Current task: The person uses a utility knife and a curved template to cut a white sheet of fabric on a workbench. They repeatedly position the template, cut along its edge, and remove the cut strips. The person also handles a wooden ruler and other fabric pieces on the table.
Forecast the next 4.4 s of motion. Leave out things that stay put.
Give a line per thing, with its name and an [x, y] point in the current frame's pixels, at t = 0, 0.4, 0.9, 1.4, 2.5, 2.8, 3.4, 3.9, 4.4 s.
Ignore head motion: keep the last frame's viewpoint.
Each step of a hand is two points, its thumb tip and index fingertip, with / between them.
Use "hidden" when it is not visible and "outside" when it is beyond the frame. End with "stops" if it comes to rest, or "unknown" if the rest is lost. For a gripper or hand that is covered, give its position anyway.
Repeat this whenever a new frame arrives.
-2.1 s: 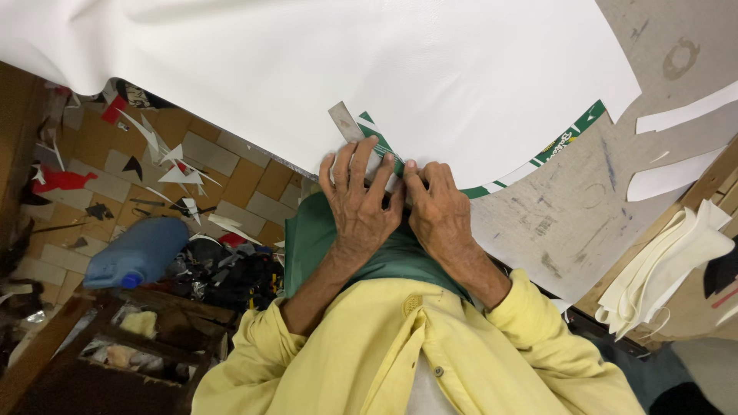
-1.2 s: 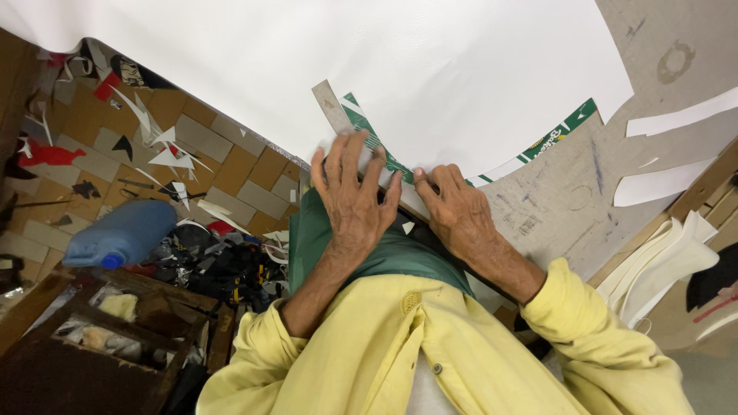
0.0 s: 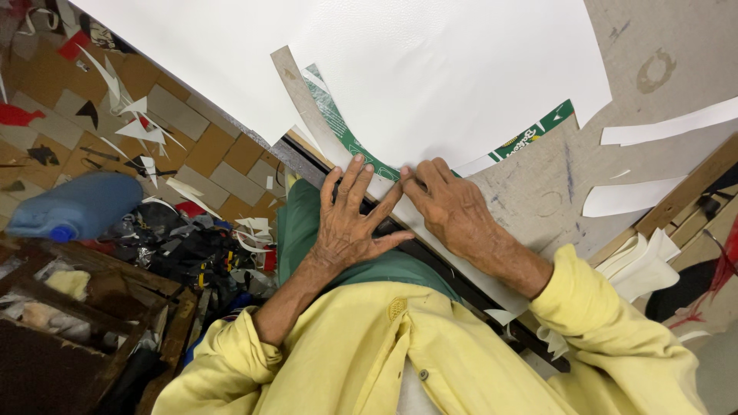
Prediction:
teal utility knife: hidden hidden [472, 177] [491, 155] [535, 132] [559, 114] [606, 87] [617, 81] [672, 75]
left hand: [413, 237]/[402, 185] [414, 221]/[401, 182] [449, 238]/[431, 188] [447, 225]/[431, 185] [458, 236]/[445, 188] [456, 239]/[444, 193] [454, 238]/[441, 193] [459, 233]/[449, 186] [445, 219]/[435, 178]
right hand: [422, 194]/[406, 169] [443, 193]/[425, 173] [449, 196]/[431, 172] [472, 184]/[452, 168] [511, 158]/[501, 152] [541, 140]/[527, 132] [586, 106]/[574, 99] [603, 91]/[587, 89] [660, 90]/[665, 76]

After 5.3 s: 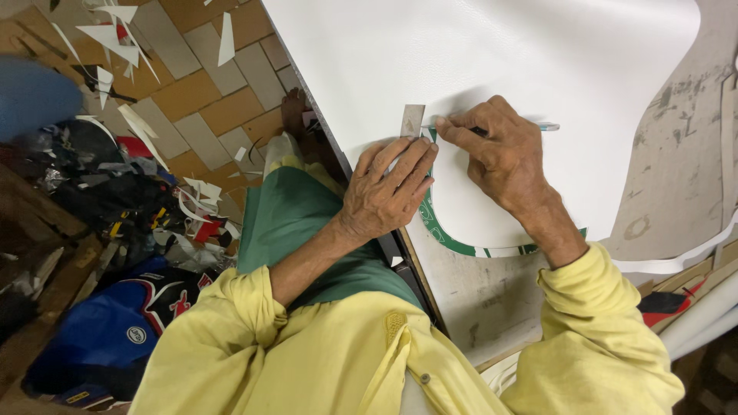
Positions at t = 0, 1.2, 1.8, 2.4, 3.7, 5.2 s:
green curved template: [464, 249] [464, 249] [465, 244] [538, 278] outside outside
teal utility knife: [490, 127] [514, 140] [658, 231] [666, 243] stops
white fabric strip: [692, 256] [692, 256] [692, 256] [637, 247] [654, 317] [495, 261]
left hand: [432, 182]/[433, 151] [428, 177]/[431, 142] [413, 148]/[431, 103] [530, 77]/[519, 76] [456, 204]/[485, 190] [499, 164]/[518, 130]
right hand: [472, 132]/[439, 123] [475, 136]/[456, 119] [604, 209]/[655, 201] [632, 239]/[633, 245] [672, 312]/[686, 303] [448, 229]/[462, 207]

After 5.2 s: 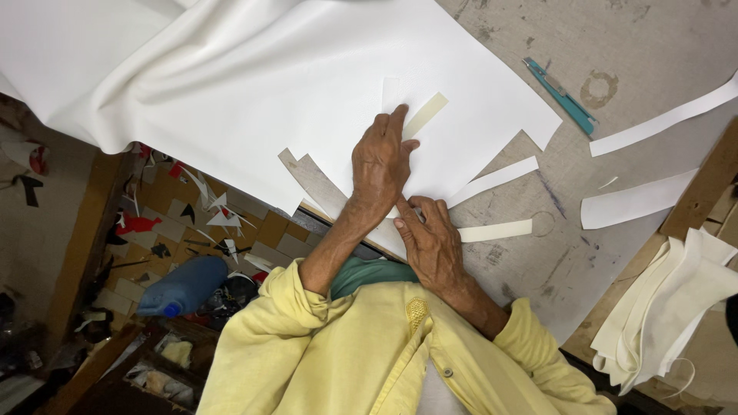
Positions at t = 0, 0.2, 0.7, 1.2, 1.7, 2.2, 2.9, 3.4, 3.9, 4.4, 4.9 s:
white fabric strip: [432, 225] [410, 215] [408, 216] [408, 219] [411, 175] [484, 311] [685, 276] [685, 180] [608, 229] outside hidden
white fabric strip: [467, 191] [467, 191] [467, 191] [467, 191] [478, 195] [472, 265] [636, 225] [630, 183] [573, 208] [593, 8] hidden
left hand: [414, 142]/[401, 109] [398, 127]/[392, 110] [391, 98]/[396, 72] [406, 109]/[403, 94] [408, 127]/[412, 114] [438, 243]/[480, 240] [554, 102]/[591, 128] [474, 181]/[474, 181] [560, 205]/[613, 166] outside unknown
right hand: [396, 221]/[394, 196] [404, 220]/[403, 196] [397, 227]/[399, 204] [404, 202]/[420, 175] [394, 181]/[393, 159] [448, 266]/[426, 242] [617, 243]/[568, 250] outside/[699, 146] [684, 214]/[551, 114] [617, 75]/[601, 67] unknown

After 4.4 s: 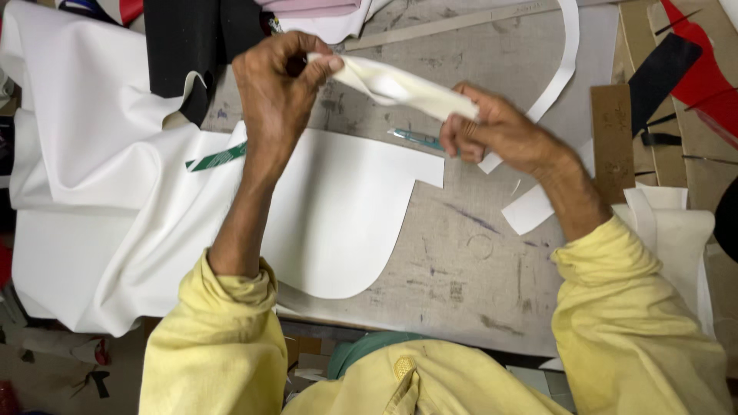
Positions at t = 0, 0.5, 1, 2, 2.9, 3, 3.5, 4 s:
green curved template: [225, 156] [225, 156] [225, 156] [234, 162] [338, 288] [344, 284] [363, 285] [346, 289]
teal utility knife: [422, 139] [422, 139] [422, 139] [423, 146] [468, 237] [457, 271] [416, 303] [367, 307]

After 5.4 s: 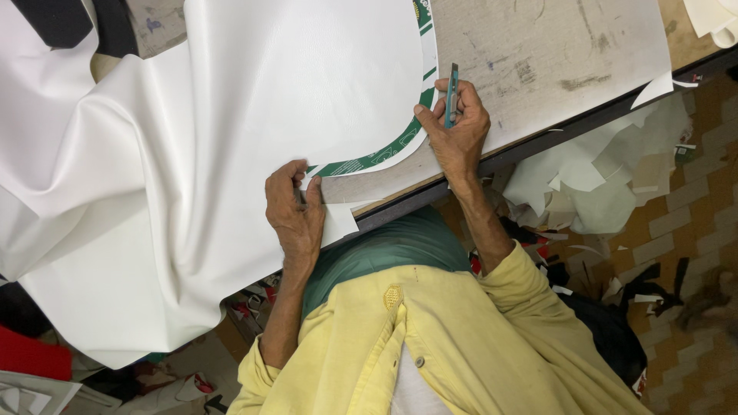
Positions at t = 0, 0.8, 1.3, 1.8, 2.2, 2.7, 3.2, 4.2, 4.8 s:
green curved template: [412, 130] [416, 125] [414, 128] [413, 128] [408, 130] [415, 121] [423, 112] stops
teal utility knife: [451, 97] [455, 94] [454, 96] [452, 97] [446, 101] [439, 98] [511, 38] outside outside
left hand: [317, 179]/[302, 163] [319, 181]/[316, 166] [317, 184]/[317, 167] [315, 183]/[316, 170] [313, 182]/[315, 170] [410, 23]/outside [416, 29]/outside [425, 43]/outside [428, 44]/outside
right hand: [416, 107]/[434, 85] [418, 105]/[437, 84] [417, 106]/[436, 86] [417, 107]/[434, 86] [414, 111]/[432, 87] [414, 107]/[430, 85] [504, 31]/[500, 9] outside outside

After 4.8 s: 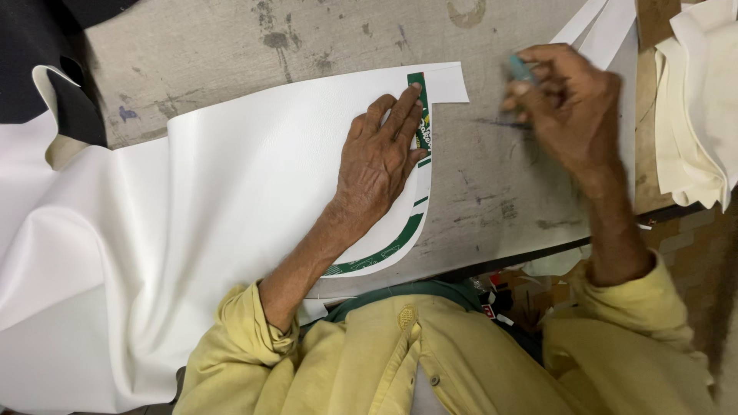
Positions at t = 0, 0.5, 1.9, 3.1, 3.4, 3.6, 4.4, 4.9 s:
teal utility knife: [521, 74] [444, 116] [445, 103] [439, 199] [438, 197] [436, 207] [395, 274] [375, 329]
small white fabric scrap: [447, 83] [447, 83] [429, 136] hidden hidden hidden hidden hidden
left hand: [423, 158]/[418, 107] [422, 166]/[419, 110] [411, 172]/[409, 98] [407, 204]/[422, 172] [410, 206]/[422, 181] [405, 212]/[423, 182] [402, 220]/[423, 185] [389, 223]/[417, 180]
right hand: [527, 72]/[522, 61] [432, 97]/[435, 91] [431, 109]/[438, 115] [432, 194]/[442, 179] [431, 189]/[438, 177] [430, 195]/[436, 182] [396, 252]/[402, 241] [365, 306]/[366, 289]

